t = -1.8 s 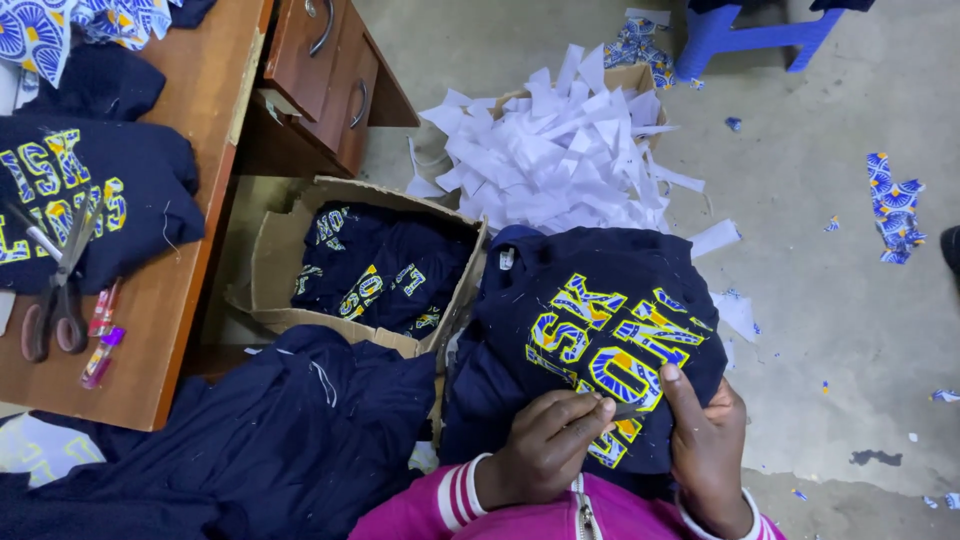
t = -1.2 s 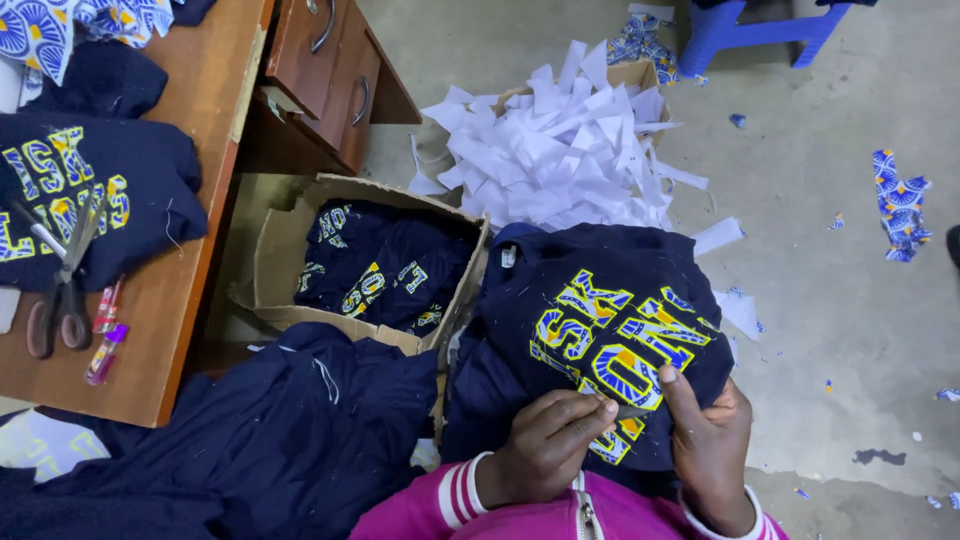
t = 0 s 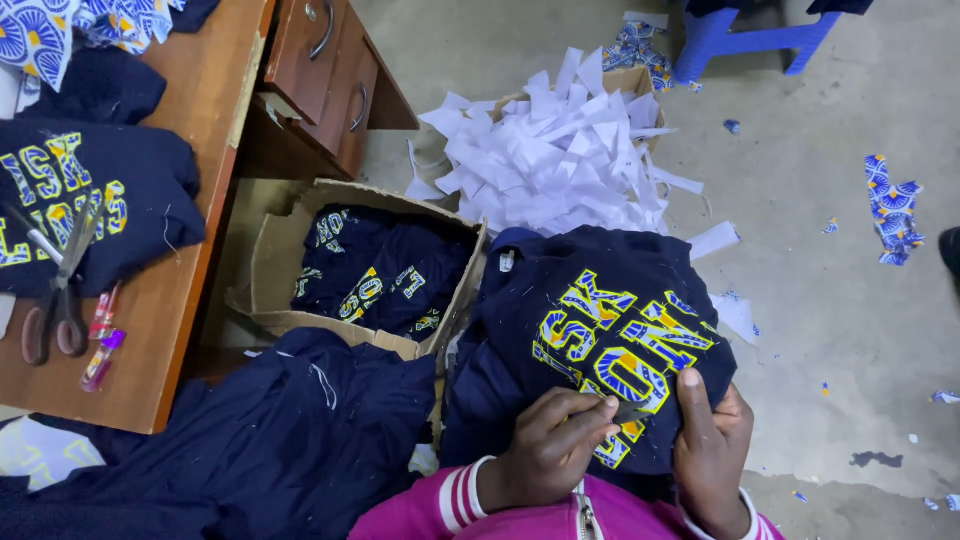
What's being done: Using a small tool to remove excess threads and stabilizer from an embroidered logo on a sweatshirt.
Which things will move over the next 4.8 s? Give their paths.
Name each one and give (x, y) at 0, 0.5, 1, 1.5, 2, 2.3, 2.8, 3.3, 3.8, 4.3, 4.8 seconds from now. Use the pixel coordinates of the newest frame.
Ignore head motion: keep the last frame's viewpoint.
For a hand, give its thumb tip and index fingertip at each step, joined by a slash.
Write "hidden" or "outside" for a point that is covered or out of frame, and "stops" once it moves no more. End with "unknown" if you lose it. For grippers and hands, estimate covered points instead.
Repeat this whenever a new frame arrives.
navy sweatshirt with ISK LIONS logo: (607, 347) (604, 351) (606, 350) (604, 354) (602, 358) (595, 361) (598, 362) (599, 359) (595, 361) (601, 358) (603, 357)
small thread snips: (622, 411) (625, 424) (618, 413) (618, 413) (611, 405) (618, 391) (625, 388) (630, 392) (624, 391) (622, 389) (614, 389)
left hand: (613, 426)/(616, 402) (611, 436)/(621, 417) (608, 425)/(611, 405) (610, 429)/(610, 404) (601, 428)/(606, 402) (594, 406)/(611, 385) (605, 404)/(621, 387) (613, 408)/(625, 394) (602, 395)/(616, 395) (606, 398)/(615, 380) (598, 397)/(606, 381)
right hand: (691, 374)/(671, 375) (685, 380)/(665, 380) (681, 385)/(667, 384) (685, 386)/(669, 381) (669, 394)/(658, 390) (684, 398)/(651, 385) (682, 401)/(658, 389) (676, 400)/(656, 391) (670, 391)/(655, 389) (669, 404)/(653, 395) (701, 391)/(668, 384)

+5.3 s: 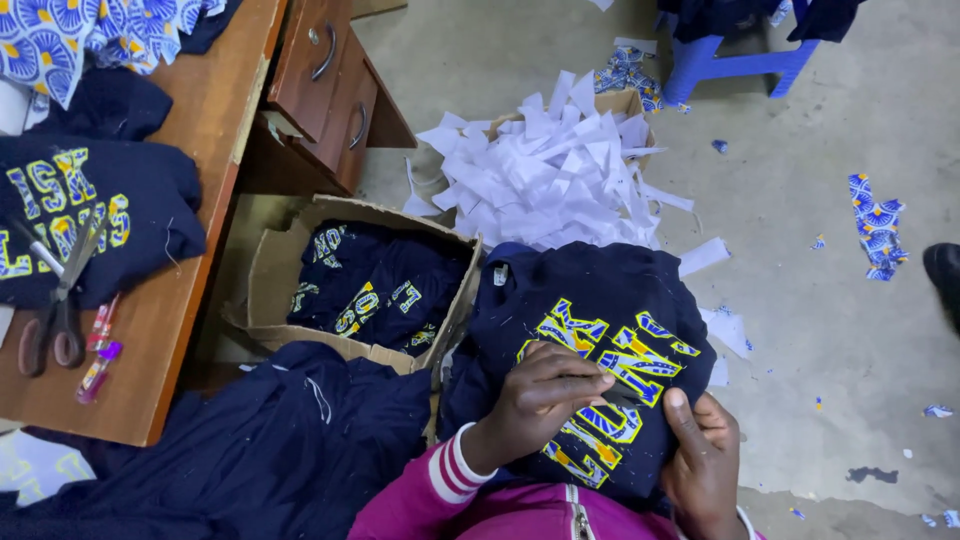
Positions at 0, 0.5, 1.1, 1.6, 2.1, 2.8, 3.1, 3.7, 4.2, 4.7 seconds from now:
small thread snips: (617, 391) (616, 395) (626, 400) (646, 449) (588, 356) (607, 373) (608, 370) (609, 371) (609, 376) (600, 359)
left hand: (600, 400)/(610, 384) (599, 397)/(611, 393) (613, 413)/(622, 394) (624, 452)/(641, 434) (598, 372)/(606, 343) (590, 380)/(604, 354) (593, 379)/(605, 355) (593, 374)/(609, 360) (598, 382)/(613, 371) (583, 369)/(596, 344)
right hand: (675, 396)/(652, 389) (669, 396)/(643, 389) (707, 378)/(660, 367) (686, 360)/(653, 348) (698, 357)/(667, 346) (696, 352)/(663, 342) (695, 354)/(659, 346) (698, 358)/(662, 351) (697, 362)/(661, 354) (708, 375)/(668, 375)

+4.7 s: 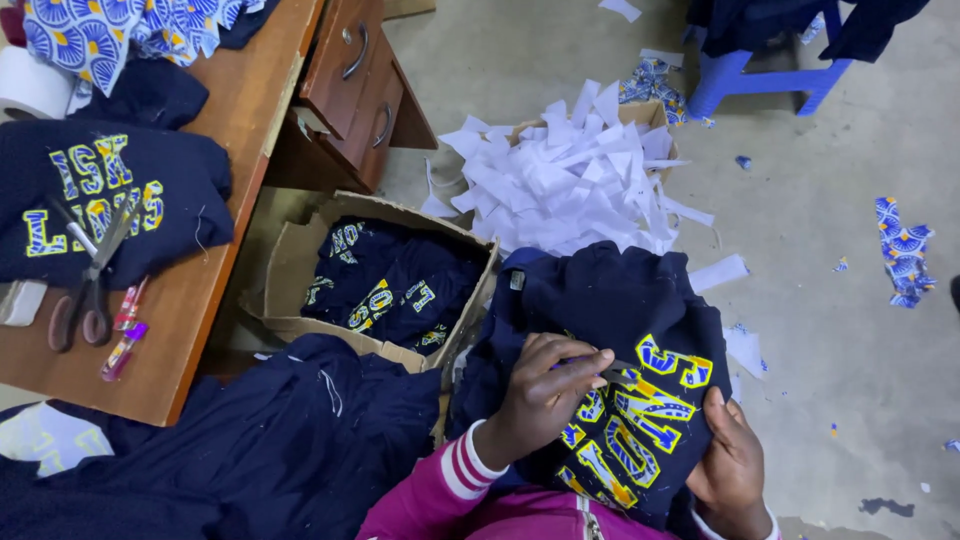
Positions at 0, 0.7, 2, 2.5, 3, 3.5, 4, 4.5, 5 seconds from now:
small thread snips: (614, 370) (616, 379) (609, 378) (606, 374) (619, 392) (615, 395) (615, 397) (607, 394) (608, 392)
left hand: (596, 380)/(611, 355) (598, 379)/(612, 370) (595, 388)/(604, 365) (600, 390)/(601, 357) (617, 414)/(618, 381) (613, 417)/(607, 386) (610, 418)/(607, 387) (602, 414)/(597, 386) (602, 406)/(599, 386)
right hand: (720, 393)/(679, 390) (719, 393)/(672, 382) (729, 382)/(679, 357) (725, 390)/(671, 365) (699, 414)/(692, 386) (691, 423)/(683, 394) (687, 421)/(670, 402) (690, 422)/(680, 398) (686, 432)/(679, 400)

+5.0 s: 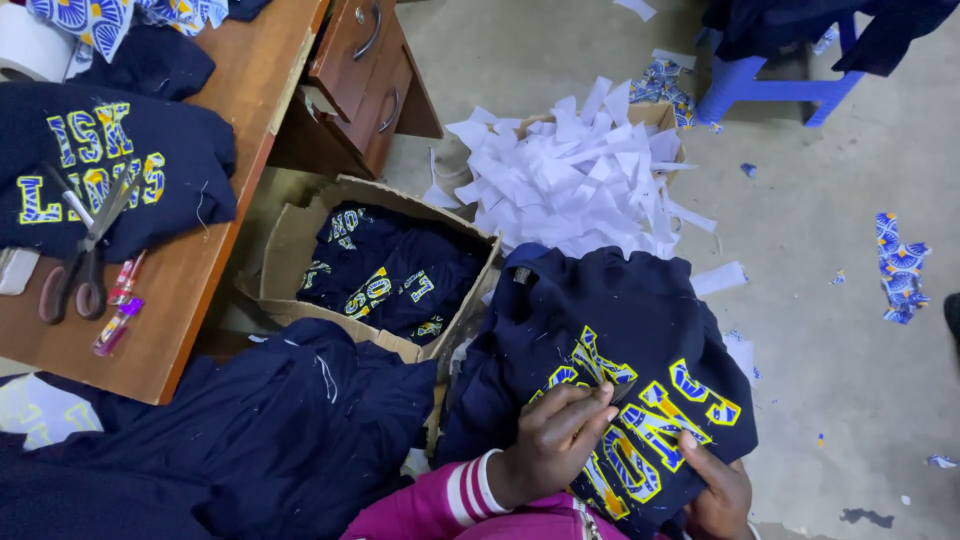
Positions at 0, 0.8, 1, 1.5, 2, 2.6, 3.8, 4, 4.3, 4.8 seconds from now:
small thread snips: (617, 396) (626, 403) (625, 403) (623, 405) (625, 398) (624, 382) (634, 393) (637, 393) (641, 392) (647, 400)
left hand: (609, 410)/(609, 389) (616, 422)/(618, 393) (619, 421)/(617, 390) (615, 422)/(613, 396) (614, 409)/(623, 390) (605, 392)/(622, 369) (627, 411)/(631, 377) (627, 411)/(631, 378) (639, 413)/(636, 375) (639, 417)/(640, 386)
right hand: (687, 439)/(682, 407) (668, 427)/(671, 400) (667, 429)/(672, 401) (668, 428)/(671, 404) (666, 429)/(665, 402) (669, 436)/(664, 417) (716, 388)/(686, 386) (719, 394)/(687, 389) (708, 402)/(671, 402) (703, 408)/(677, 402)

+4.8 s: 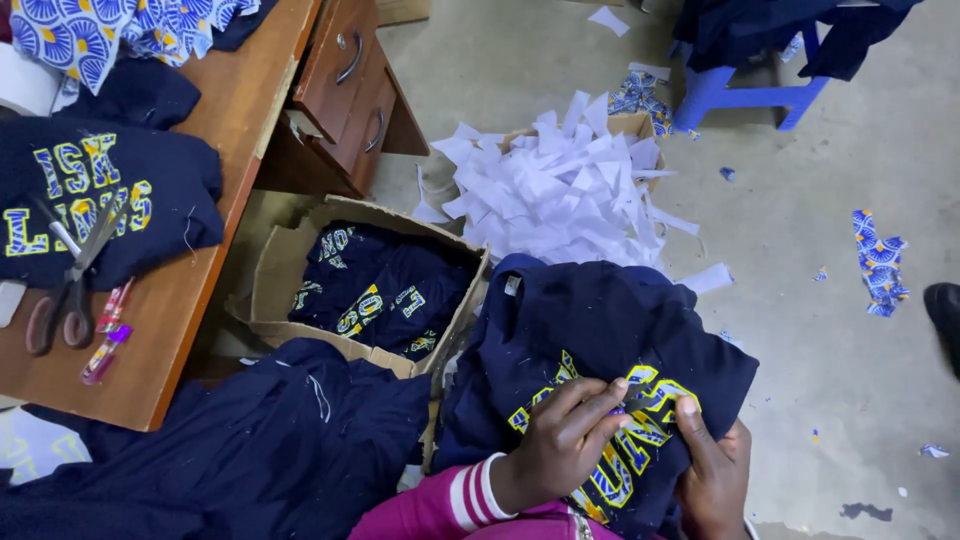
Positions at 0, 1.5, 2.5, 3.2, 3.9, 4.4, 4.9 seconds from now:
small thread snips: (630, 399) (624, 394) (623, 386) (636, 397) (651, 400) stops
left hand: (623, 417)/(622, 385) (610, 405)/(616, 378) (607, 393)/(625, 378) (618, 413)/(632, 386) (632, 406)/(655, 391) (610, 399)/(645, 392) (617, 402)/(644, 393)
right hand: (688, 404)/(663, 400) (689, 408)/(666, 402) (691, 399)/(666, 401) (706, 403)/(680, 412) (692, 412)/(670, 414) stops

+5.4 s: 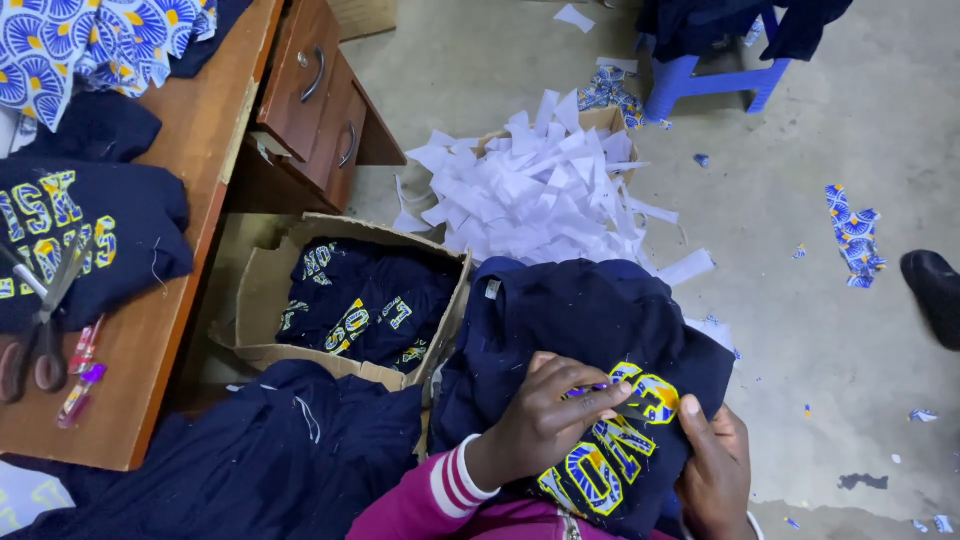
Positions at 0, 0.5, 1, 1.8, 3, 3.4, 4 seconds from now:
small thread snips: (622, 399) (626, 417) (625, 401) (573, 358) (589, 399) (580, 392) (577, 388)
left hand: (607, 412)/(628, 389) (603, 415)/(630, 407) (610, 410)/(629, 387) (569, 365)/(581, 343) (577, 408)/(591, 389) (566, 401)/(582, 382) (570, 402)/(579, 380)
right hand: (690, 404)/(666, 392) (689, 403)/(659, 399) (676, 411)/(647, 405) (625, 436)/(614, 409) unknown

